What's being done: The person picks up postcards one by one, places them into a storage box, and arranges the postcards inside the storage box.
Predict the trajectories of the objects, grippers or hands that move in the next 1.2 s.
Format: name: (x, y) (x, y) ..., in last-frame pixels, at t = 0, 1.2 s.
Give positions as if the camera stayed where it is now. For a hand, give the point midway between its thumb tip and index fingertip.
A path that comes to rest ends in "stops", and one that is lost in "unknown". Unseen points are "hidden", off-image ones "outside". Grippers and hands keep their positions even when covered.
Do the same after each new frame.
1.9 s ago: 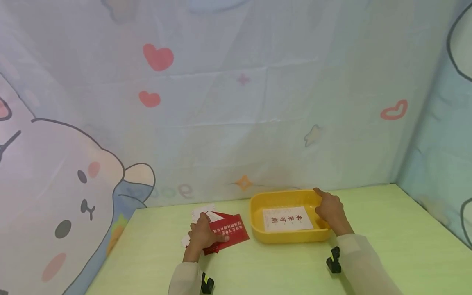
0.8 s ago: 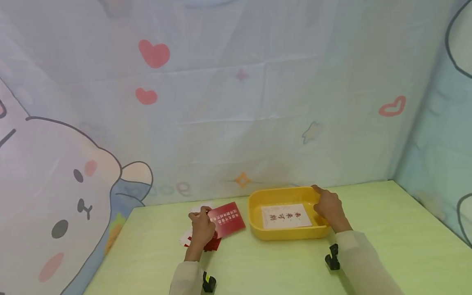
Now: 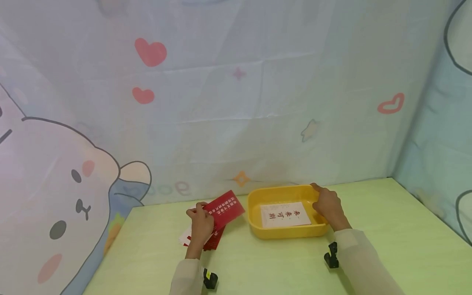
red postcard with two lines of small white text: (222, 211) (243, 205)
left hand: (216, 205) (236, 195)

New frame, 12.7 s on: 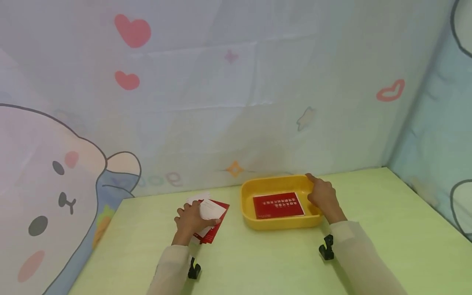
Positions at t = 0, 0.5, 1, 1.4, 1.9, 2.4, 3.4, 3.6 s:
white postcard with a red stripe: (207, 215) (211, 215) (214, 214) (216, 211) (214, 205) (212, 201) (217, 183) (222, 182)
left hand: (217, 208) (220, 206) (221, 202) (220, 196) (211, 193) (210, 189) (215, 178) (219, 177)

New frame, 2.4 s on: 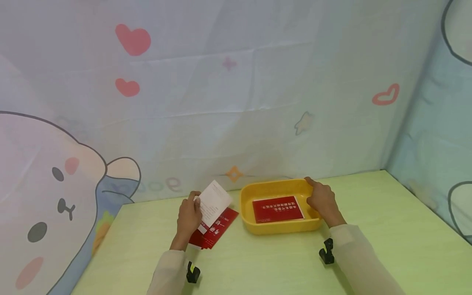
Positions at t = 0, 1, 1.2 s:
white postcard with a red stripe: (212, 205) (216, 187) (221, 186)
left hand: (209, 193) (214, 183) (218, 181)

